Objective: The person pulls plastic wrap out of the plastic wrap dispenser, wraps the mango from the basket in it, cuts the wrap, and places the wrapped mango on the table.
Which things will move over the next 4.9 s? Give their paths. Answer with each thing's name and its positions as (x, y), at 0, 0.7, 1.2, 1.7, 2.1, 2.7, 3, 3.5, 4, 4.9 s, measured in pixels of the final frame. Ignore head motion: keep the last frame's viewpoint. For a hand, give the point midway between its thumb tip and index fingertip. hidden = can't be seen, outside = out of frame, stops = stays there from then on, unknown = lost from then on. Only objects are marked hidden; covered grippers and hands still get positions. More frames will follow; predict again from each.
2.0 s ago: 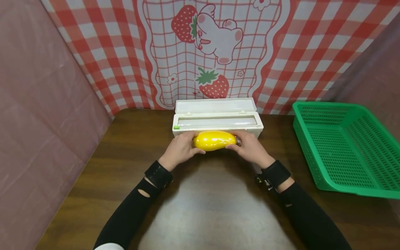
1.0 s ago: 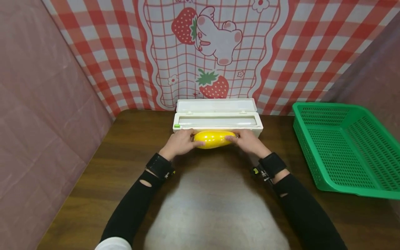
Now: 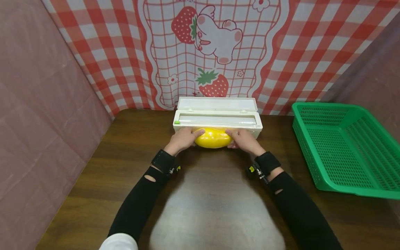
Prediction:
left hand: (205, 134) (204, 133) (200, 132) (212, 143) (210, 143) (212, 141) (210, 139) (208, 136) (208, 134) (206, 133)
right hand: (231, 136) (231, 135) (233, 139) (234, 139) (246, 135) (229, 141) (228, 140) (228, 138) (229, 136) (228, 142)

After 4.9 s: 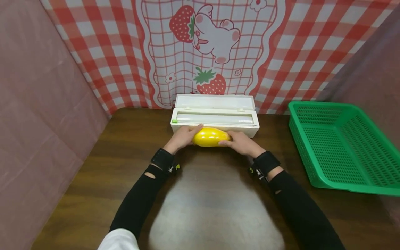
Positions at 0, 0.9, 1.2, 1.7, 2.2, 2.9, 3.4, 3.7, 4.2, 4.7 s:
yellow mango: (211, 137) (210, 136) (210, 134) (212, 135) (211, 135) (211, 137) (211, 139) (212, 138) (217, 139) (220, 137)
clear plastic wrap sheet: (212, 136) (212, 137) (212, 134) (214, 135) (214, 137) (214, 139) (216, 141) (217, 140) (219, 141) (229, 139)
left hand: (204, 131) (199, 129) (204, 129) (207, 135) (208, 133) (205, 136) (206, 137) (205, 139) (206, 137) (179, 115)
right hand: (225, 140) (226, 142) (226, 139) (228, 139) (228, 137) (228, 138) (232, 140) (238, 138) (253, 135) (213, 124)

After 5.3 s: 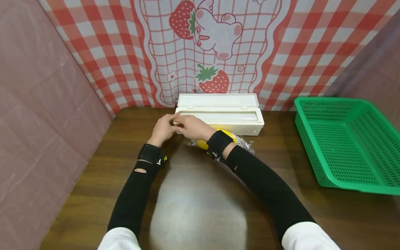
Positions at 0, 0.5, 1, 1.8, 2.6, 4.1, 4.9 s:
right hand: (178, 125) (179, 126) (181, 126) (187, 128) (194, 127) (223, 129) (238, 128)

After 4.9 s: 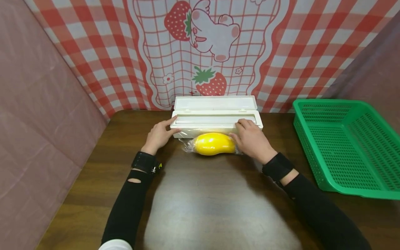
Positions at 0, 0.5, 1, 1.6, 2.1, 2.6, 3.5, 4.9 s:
yellow mango: (214, 144) (214, 144) (214, 144) (214, 144) (210, 148) (210, 158) (213, 162) (214, 162)
clear plastic wrap sheet: (214, 144) (214, 144) (214, 144) (213, 144) (211, 148) (212, 157) (213, 161) (215, 160)
left hand: (183, 122) (183, 122) (183, 123) (182, 129) (180, 151) (190, 162) (216, 159) (217, 153)
right hand: (237, 132) (253, 130) (252, 128) (245, 130) (244, 146) (239, 155) (220, 160) (220, 156)

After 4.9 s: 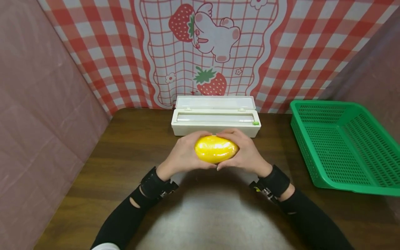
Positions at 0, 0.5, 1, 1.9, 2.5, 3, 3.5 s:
yellow mango: (216, 149) (223, 144) (224, 142) (222, 137) (220, 137) (221, 141) (218, 159)
clear plastic wrap sheet: (216, 149) (223, 144) (224, 142) (222, 137) (220, 137) (221, 141) (218, 159)
left hand: (217, 149) (222, 146) (225, 146) (209, 119) (203, 120) (214, 138) (212, 158)
right hand: (220, 152) (241, 126) (242, 122) (247, 120) (246, 122) (245, 133) (239, 154)

